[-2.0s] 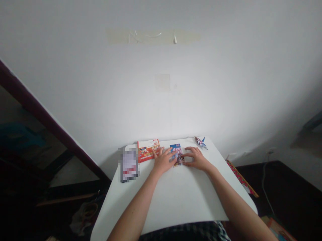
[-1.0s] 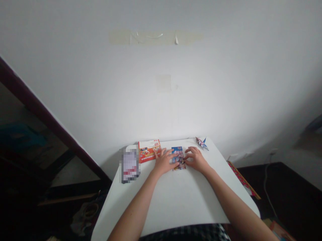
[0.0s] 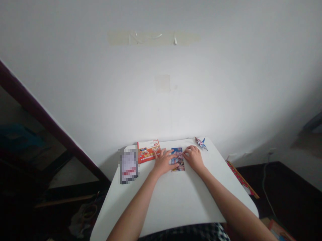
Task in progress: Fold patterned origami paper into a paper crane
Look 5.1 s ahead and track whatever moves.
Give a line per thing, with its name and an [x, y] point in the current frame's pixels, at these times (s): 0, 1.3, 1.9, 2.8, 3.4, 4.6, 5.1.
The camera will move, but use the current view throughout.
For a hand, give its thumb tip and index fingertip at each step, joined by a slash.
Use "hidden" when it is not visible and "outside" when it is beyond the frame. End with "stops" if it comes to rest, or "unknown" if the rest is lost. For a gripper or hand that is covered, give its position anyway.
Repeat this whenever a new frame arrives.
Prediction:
blue patterned origami paper: [178, 159] [177, 159] [178, 158] [178, 158] [177, 156] [174, 152] [175, 156]
left hand: [178, 166]/[177, 157] [178, 166]/[177, 157] [179, 165]/[177, 157] [179, 163]/[177, 155] [179, 162]/[176, 154] [176, 158]/[174, 152] [178, 161]/[176, 155]
right hand: [184, 153]/[183, 154] [184, 152]/[183, 151] [184, 149]/[182, 146] [183, 155]/[183, 155] [184, 162]/[183, 161] [183, 161]/[182, 159] [183, 159]/[182, 158]

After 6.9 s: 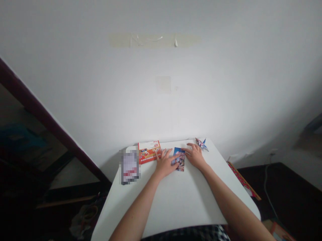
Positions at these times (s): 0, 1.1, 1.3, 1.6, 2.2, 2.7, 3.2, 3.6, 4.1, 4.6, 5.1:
right hand: [185, 153]/[182, 149] [186, 158]/[183, 153] [186, 160]/[182, 153] [184, 160]/[181, 156] [187, 154]/[183, 152] [186, 159]/[183, 154] [185, 160]/[182, 154] [185, 160]/[181, 152] [185, 158]/[182, 157] [185, 157]/[184, 156] [184, 153]/[183, 153]

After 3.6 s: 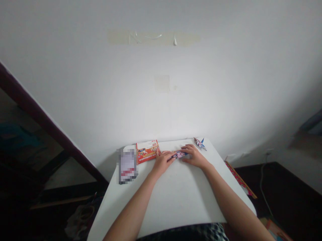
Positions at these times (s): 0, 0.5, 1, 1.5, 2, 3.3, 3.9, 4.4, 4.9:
left hand: [175, 158]/[177, 153] [174, 160]/[177, 157] [175, 162]/[175, 159] stops
right hand: [183, 160]/[179, 151] [183, 158]/[180, 156] [183, 157]/[182, 156] [182, 153]/[182, 152] stops

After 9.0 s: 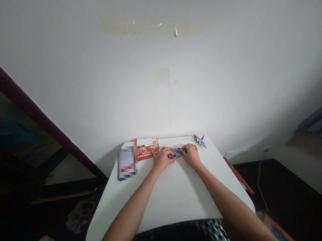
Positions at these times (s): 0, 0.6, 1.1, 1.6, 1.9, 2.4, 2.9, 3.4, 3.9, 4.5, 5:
left hand: [175, 159]/[174, 157] [175, 159]/[174, 157] [175, 158]/[174, 157] [175, 159]/[174, 157] [175, 158]/[175, 155] [176, 158]/[177, 153] stops
right hand: [181, 150]/[182, 151] [182, 150]/[182, 151] [182, 150]/[182, 152] [182, 150]/[181, 151] [181, 150]/[181, 151] [180, 149]/[181, 149] [183, 149]/[183, 146] [184, 149]/[185, 148] [186, 149]/[186, 148] stops

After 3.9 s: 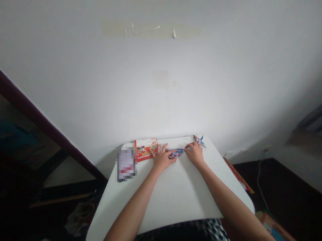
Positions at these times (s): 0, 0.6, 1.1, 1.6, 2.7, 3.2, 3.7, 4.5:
right hand: [186, 149]/[186, 149] [189, 148]/[185, 148] [187, 148]/[185, 147] [187, 148]/[183, 148] [182, 152]/[181, 148] [182, 151]/[181, 146] [180, 155]/[179, 149] [180, 156]/[180, 149]

